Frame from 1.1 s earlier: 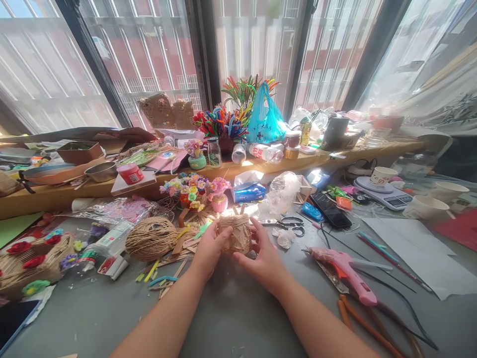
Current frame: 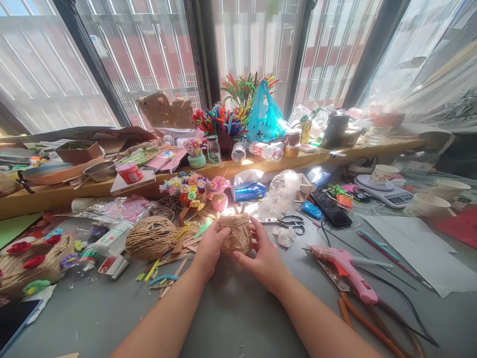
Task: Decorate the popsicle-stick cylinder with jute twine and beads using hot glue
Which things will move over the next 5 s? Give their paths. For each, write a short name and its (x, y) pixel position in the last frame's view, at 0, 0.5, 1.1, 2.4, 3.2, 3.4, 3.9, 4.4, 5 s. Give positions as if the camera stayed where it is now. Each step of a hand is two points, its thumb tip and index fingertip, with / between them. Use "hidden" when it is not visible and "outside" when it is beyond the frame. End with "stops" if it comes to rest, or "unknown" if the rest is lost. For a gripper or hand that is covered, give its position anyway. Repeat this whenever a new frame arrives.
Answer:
twine-wrapped popsicle-stick cylinder: (236, 234) (237, 232) (238, 231) (231, 226) (236, 228) (230, 225) (226, 225) (224, 226) (230, 229)
pink hot glue gun: (343, 265) (343, 265) (343, 265) (343, 265) (343, 265) (343, 265) (343, 265) (352, 257) (314, 232)
left hand: (232, 228)/(234, 218) (238, 235)/(236, 218) (241, 241)/(236, 218) (242, 238)/(228, 216) (249, 244)/(236, 216) (242, 238)/(231, 219) (219, 223)/(231, 220) (213, 218)/(230, 219) (220, 219)/(236, 224)
right hand: (235, 254)/(247, 218) (235, 253)/(248, 217) (234, 251)/(249, 217) (245, 233)/(246, 238) (245, 236)/(250, 244) (250, 231)/(252, 233) (353, 282)/(358, 278) (356, 269)/(358, 272) (301, 237)/(296, 227)

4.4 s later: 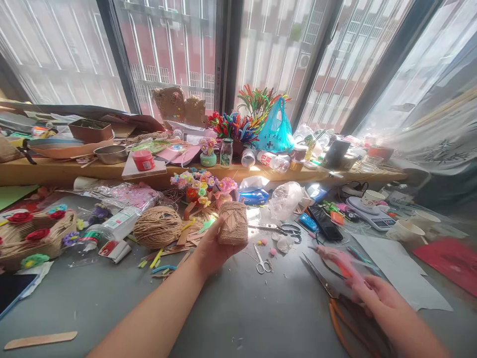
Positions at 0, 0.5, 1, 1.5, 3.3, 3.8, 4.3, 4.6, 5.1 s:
twine-wrapped popsicle-stick cylinder: (233, 224) (237, 228) (242, 231) (243, 233) (244, 234) (244, 234) (245, 234) (248, 236) (250, 239)
pink hot glue gun: (344, 266) (318, 238) (280, 246) (278, 250) hidden (281, 248) (287, 242) (292, 238) (287, 242)
left hand: (224, 214)/(238, 218) (230, 216)/(243, 224) (239, 220)/(247, 227) (241, 222)/(249, 228) (242, 224)/(249, 228) (242, 224)/(249, 227) (244, 227)/(250, 228) (249, 232)/(254, 227) (248, 232)/(257, 227)
right hand: (347, 278)/(347, 281) (308, 241)/(300, 232) (264, 252)/(260, 259) (264, 252)/(257, 240) unknown

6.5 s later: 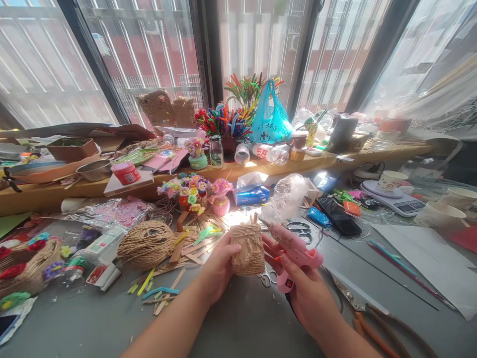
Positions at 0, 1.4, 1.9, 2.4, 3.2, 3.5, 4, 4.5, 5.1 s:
twine-wrapped popsicle-stick cylinder: (247, 250) (250, 249) (252, 250) (252, 249) (252, 249) (254, 253) (260, 252) (258, 255) (257, 254)
left hand: (243, 244)/(252, 229) (249, 251)/(254, 229) (246, 255)/(259, 229) (256, 269)/(257, 230) (241, 235)/(255, 232) (248, 236)/(258, 231) (239, 233)/(239, 234) (230, 228)/(232, 233) (257, 253)/(245, 222)
right hand: (281, 252)/(272, 232) (282, 250)/(274, 230) (283, 249)/(276, 230) (286, 246)/(277, 226) (287, 243)/(283, 225) (266, 254)/(273, 225) (275, 247)/(287, 223) (273, 249)/(283, 225) (269, 249)/(281, 225)

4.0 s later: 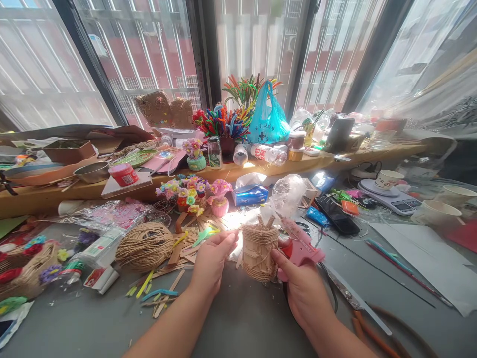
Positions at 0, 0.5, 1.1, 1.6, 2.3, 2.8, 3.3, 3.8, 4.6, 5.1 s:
twine-wrapped popsicle-stick cylinder: (259, 253) (257, 256) (255, 255) (253, 254) (254, 253) (258, 253) (255, 255) (256, 256) (231, 234) (232, 234)
pink hot glue gun: (301, 246) (298, 247) (296, 247) (292, 248) (292, 247) (297, 246) (294, 247) (292, 247) (277, 260) (279, 259)
left hand: (238, 234)/(238, 234) (229, 229)/(231, 234) (255, 254)/(244, 223) (263, 257)/(248, 228) (271, 282)/(245, 225) (230, 231)/(230, 238) (260, 267)/(247, 223) (254, 257)/(247, 226) (232, 234)/(220, 218) (232, 234)/(220, 218)
right hand: (273, 247)/(286, 224) (271, 249)/(281, 226) (268, 250)/(280, 225) (263, 252)/(277, 224) (264, 251)/(276, 224) (271, 246)/(281, 225) (270, 249)/(279, 224) (268, 247)/(276, 224) (260, 266)/(254, 259) (263, 262)/(257, 269)

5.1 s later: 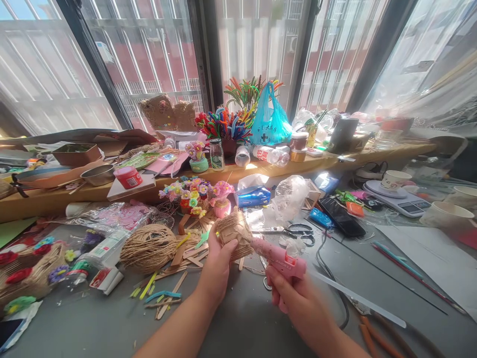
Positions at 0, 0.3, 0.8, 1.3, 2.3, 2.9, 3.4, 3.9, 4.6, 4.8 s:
twine-wrapped popsicle-stick cylinder: (234, 236) (234, 236) (234, 235) (233, 235) (239, 242) (239, 245) (244, 248) (243, 250) (247, 251) (252, 249)
pink hot glue gun: (282, 262) (282, 261) (281, 261) (280, 263) (292, 256) (290, 262) (297, 255) (294, 257) (296, 251) (298, 248)
left hand: (234, 236)/(223, 220) (235, 237)/(223, 220) (235, 236)/(223, 219) (235, 237)/(222, 220) (241, 242)/(234, 222) (242, 243)/(236, 224) (241, 251)/(244, 230) (241, 239)/(240, 228) (226, 240)/(245, 226) (209, 229)/(250, 224)
right hand: (265, 265)/(260, 271) (265, 264)/(257, 258) (263, 267)/(256, 259) (264, 269)/(257, 257) (280, 253)/(270, 235) (273, 263)/(265, 242) (282, 251)/(275, 232) (278, 256)/(272, 234) (286, 247)/(277, 232) (289, 241)/(283, 230)

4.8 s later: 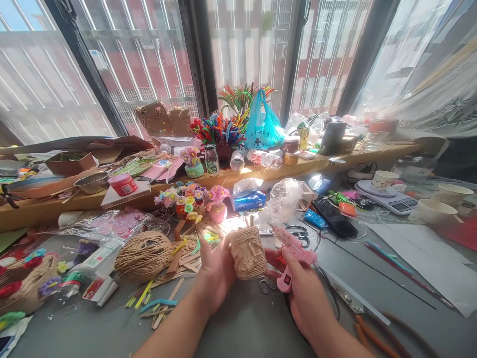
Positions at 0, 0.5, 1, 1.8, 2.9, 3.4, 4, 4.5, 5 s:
twine-wrapped popsicle-stick cylinder: (247, 254) (248, 258) (253, 260) (253, 258) (231, 245) (231, 240) (227, 241) (227, 239) (229, 244)
pink hot glue gun: (293, 251) (291, 252) (295, 251) (299, 249) (369, 248) (371, 257) (374, 268) (373, 264) hidden
left hand: (204, 235)/(245, 228) (233, 238)/(236, 239) (213, 232)/(217, 255) (255, 276)/(246, 231) (221, 234)/(233, 231) (225, 237)/(223, 224) (221, 233)/(220, 222) (219, 232)/(223, 223) (223, 234)/(223, 225)
right hand: (283, 244)/(278, 233) (281, 245)/(274, 239) (283, 244)/(278, 238) (287, 243)/(285, 241) (358, 252)/(359, 248) unknown

